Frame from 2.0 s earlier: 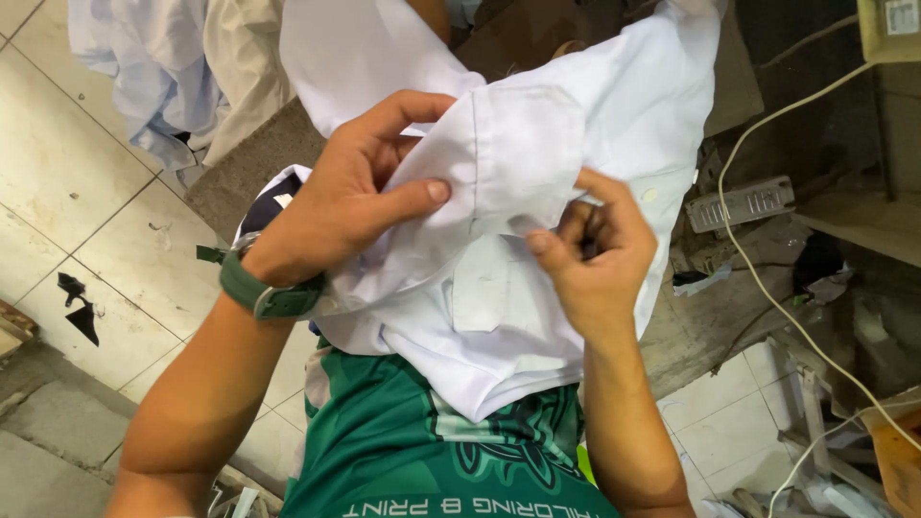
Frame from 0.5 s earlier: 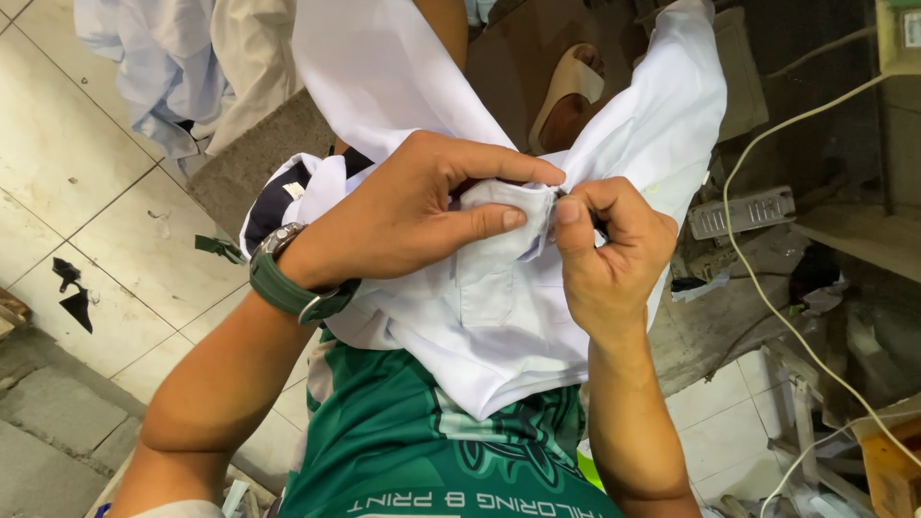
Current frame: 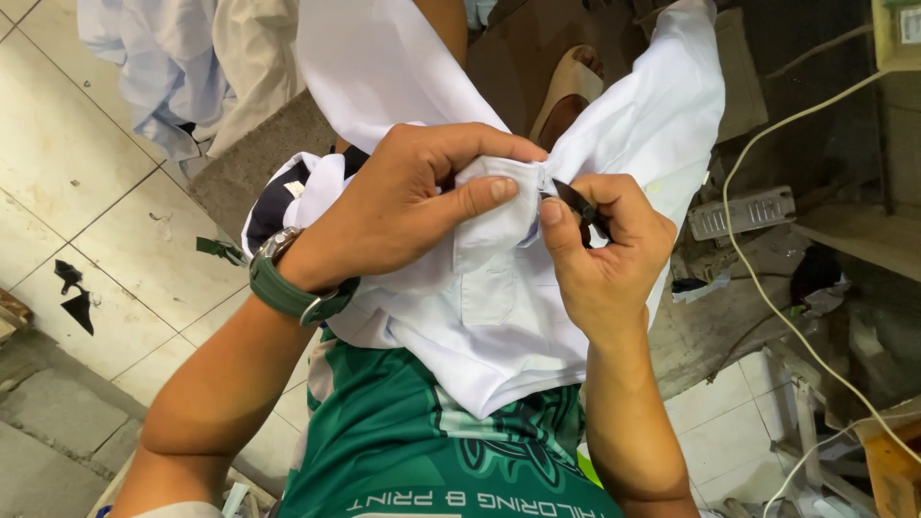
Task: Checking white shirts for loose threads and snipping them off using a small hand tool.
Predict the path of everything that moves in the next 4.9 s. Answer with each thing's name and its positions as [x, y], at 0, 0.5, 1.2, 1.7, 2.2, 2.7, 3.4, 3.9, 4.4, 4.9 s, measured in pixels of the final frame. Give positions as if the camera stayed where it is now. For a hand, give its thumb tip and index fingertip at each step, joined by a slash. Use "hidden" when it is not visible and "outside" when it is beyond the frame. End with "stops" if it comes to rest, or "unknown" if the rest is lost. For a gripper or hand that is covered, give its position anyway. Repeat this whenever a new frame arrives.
white button-up shirt: [511, 252] [508, 250] [509, 250] [520, 233] [522, 236] [519, 238] [520, 240] [516, 243] stops
black thread snips: [578, 204] [578, 203] [583, 219] [577, 253] [584, 230] [602, 233] [591, 218] [582, 206] [585, 212] [588, 217]
left hand: [515, 186]/[545, 160] [512, 180]/[545, 161] [525, 195]/[561, 190] [516, 177]/[549, 162] [506, 192]/[533, 175] [505, 196]/[534, 179] [506, 200]/[542, 154] [504, 207]/[547, 156] [509, 208]/[553, 162] [506, 212]/[549, 175]
right hand: [550, 201]/[567, 208] [542, 199]/[567, 209] [539, 228]/[565, 217] [536, 260]/[559, 255] [555, 226]/[572, 234] [580, 209]/[577, 226] [706, 148]/[672, 169] [560, 202]/[578, 218] [571, 196]/[581, 225] [607, 195]/[601, 214]

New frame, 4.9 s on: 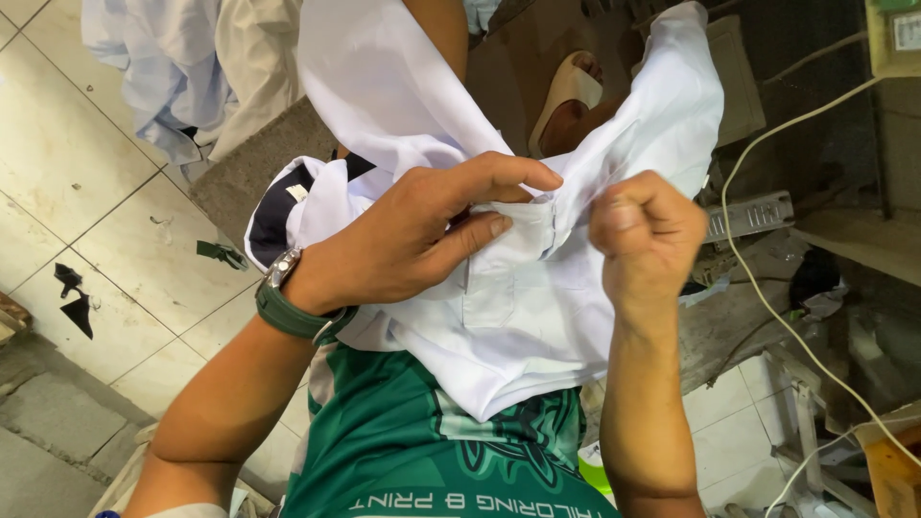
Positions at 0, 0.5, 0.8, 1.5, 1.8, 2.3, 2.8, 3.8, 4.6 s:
white button-up shirt: [515, 256] [517, 263] [516, 257] [511, 246] [521, 235] [532, 230] [534, 229] [504, 218] [507, 185]
black thread snips: [589, 226] [592, 231] [587, 222] [576, 198] [610, 184] [615, 192] [624, 193] [715, 219] [687, 268]
left hand: [508, 221]/[551, 185] [519, 235]/[551, 202] [516, 218]/[545, 195] [514, 179]/[513, 132] [466, 172]/[505, 105] [541, 196]/[547, 161] [472, 171]/[530, 120] [351, 182]/[340, 148] [457, 201]/[469, 184]
right hand: [608, 204]/[602, 222] [564, 222]/[582, 233] [684, 205]/[658, 203] [526, 175]/[534, 180] [571, 169]/[566, 179] [574, 187]/[568, 195] [581, 166]/[571, 170] [686, 223]/[692, 231] [696, 240]/[677, 225]

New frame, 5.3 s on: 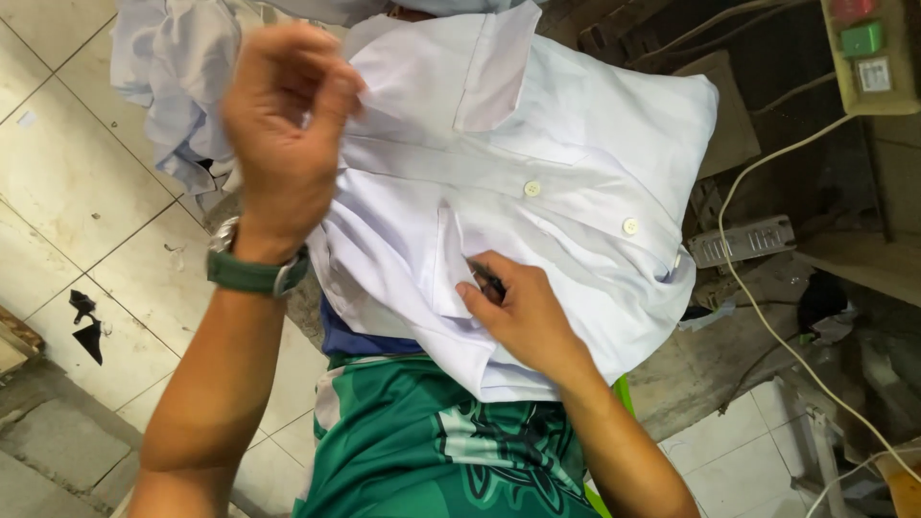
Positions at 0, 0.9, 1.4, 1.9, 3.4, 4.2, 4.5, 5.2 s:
black thread snips: [486, 281] [517, 267] [512, 276] [468, 248] [519, 253] [518, 263] [508, 265] [502, 292]
left hand: [366, 86]/[363, 67] [466, 207]/[465, 204] [459, 287]/[443, 256] [408, 255]/[423, 215] [422, 249]/[440, 239] [426, 254]/[451, 228] [436, 265]/[461, 244] [448, 256]/[469, 232]
right hand: [458, 288]/[460, 278] [506, 267]/[496, 244] [487, 266]/[491, 274] [448, 246]/[464, 241] [500, 249]/[497, 264] [494, 257]/[501, 255] [484, 261]/[491, 264] [472, 297]/[490, 292]

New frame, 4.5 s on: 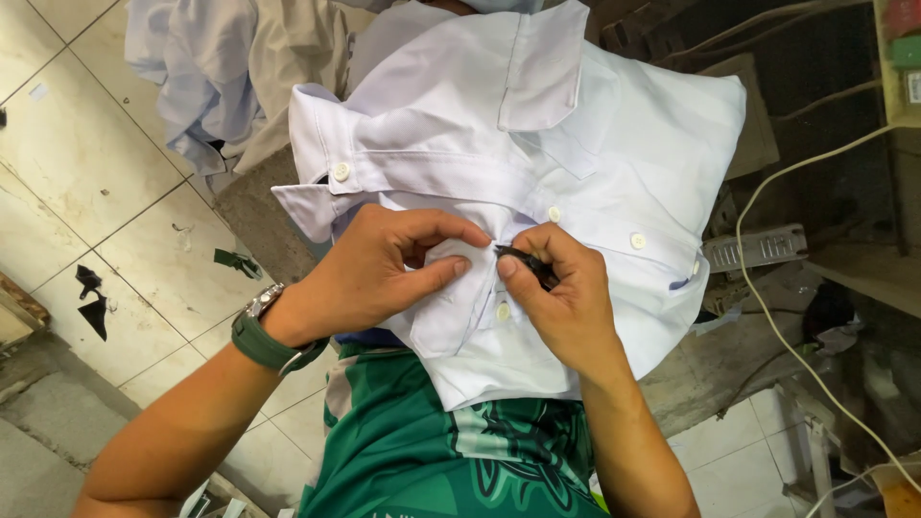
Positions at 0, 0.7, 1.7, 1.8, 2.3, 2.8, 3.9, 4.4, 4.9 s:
white button-up shirt: [515, 213] [517, 214] [521, 217] [525, 216] [529, 203] [532, 200] stops
black thread snips: [530, 263] [523, 291] [531, 292] [546, 286] [526, 279] [534, 267] [568, 254] [565, 252] [573, 242]
left hand: [460, 261]/[486, 241] [473, 253]/[496, 229] [483, 249]/[506, 244] [481, 246]/[503, 238] [487, 245]/[503, 209] [484, 247]/[500, 212] [497, 266]/[505, 249] [520, 293]/[510, 266] [487, 267]/[516, 221]
right hand: [506, 258]/[513, 262] [492, 294]/[510, 290] [501, 290]/[515, 292] [520, 278]/[527, 286] [502, 283]/[512, 281] [511, 259]/[520, 276] [532, 248]/[535, 251] [527, 246]/[531, 253] [568, 245]/[558, 242]

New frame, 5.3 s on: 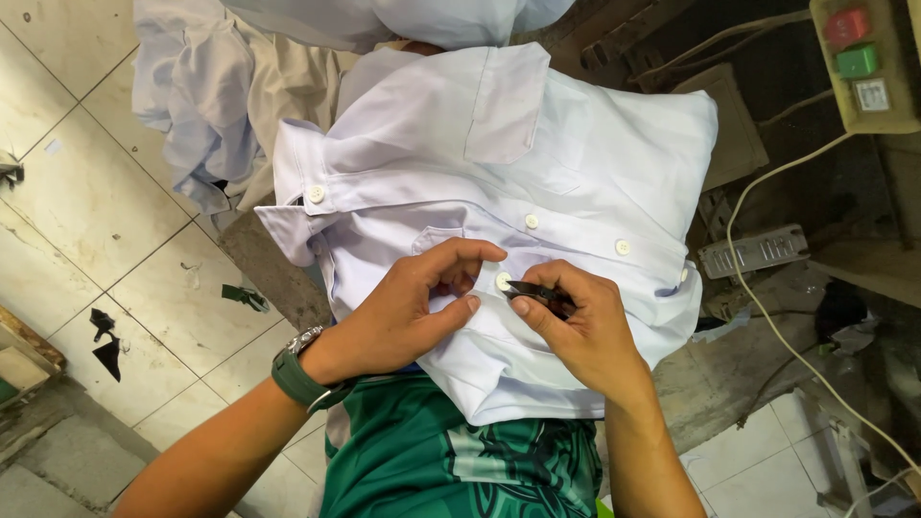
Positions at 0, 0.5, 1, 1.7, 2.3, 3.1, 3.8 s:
black thread snips: [541, 295] [554, 290] [521, 338] [534, 335] [609, 315] [509, 346] [689, 270]
left hand: [468, 299]/[502, 252] [467, 286]/[497, 239] [481, 284]/[492, 279] [487, 287]/[498, 274] [454, 331]/[474, 313] [459, 313]/[448, 315] [502, 317]/[514, 298]
right hand: [513, 297]/[520, 293] [533, 285]/[529, 289] [499, 338]/[507, 327] [506, 334]/[514, 339] [576, 309]/[578, 301] [491, 356]/[489, 343] [665, 248]/[666, 249]

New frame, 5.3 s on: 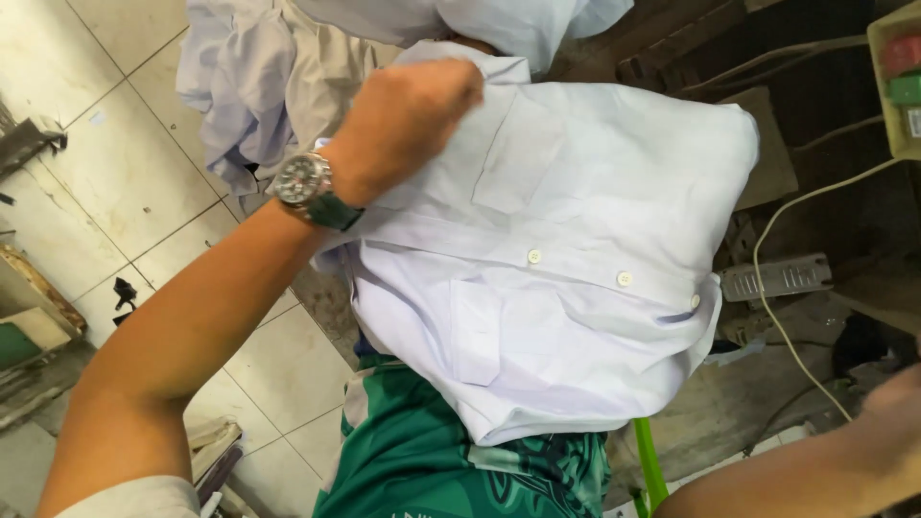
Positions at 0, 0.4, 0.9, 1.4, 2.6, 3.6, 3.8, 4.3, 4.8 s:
white button-up shirt: [532, 252] [530, 249] [519, 256] [556, 291] [700, 331] [598, 257] [584, 275] [623, 271] [602, 216]
left hand: [477, 93]/[464, 111] [479, 118]/[476, 122] [386, 217]/[356, 171] [544, 354]/[553, 329] [538, 203]/[567, 211] [522, 163]/[497, 179] [547, 192]/[556, 195] [548, 230]/[578, 213] [522, 276]/[587, 133]

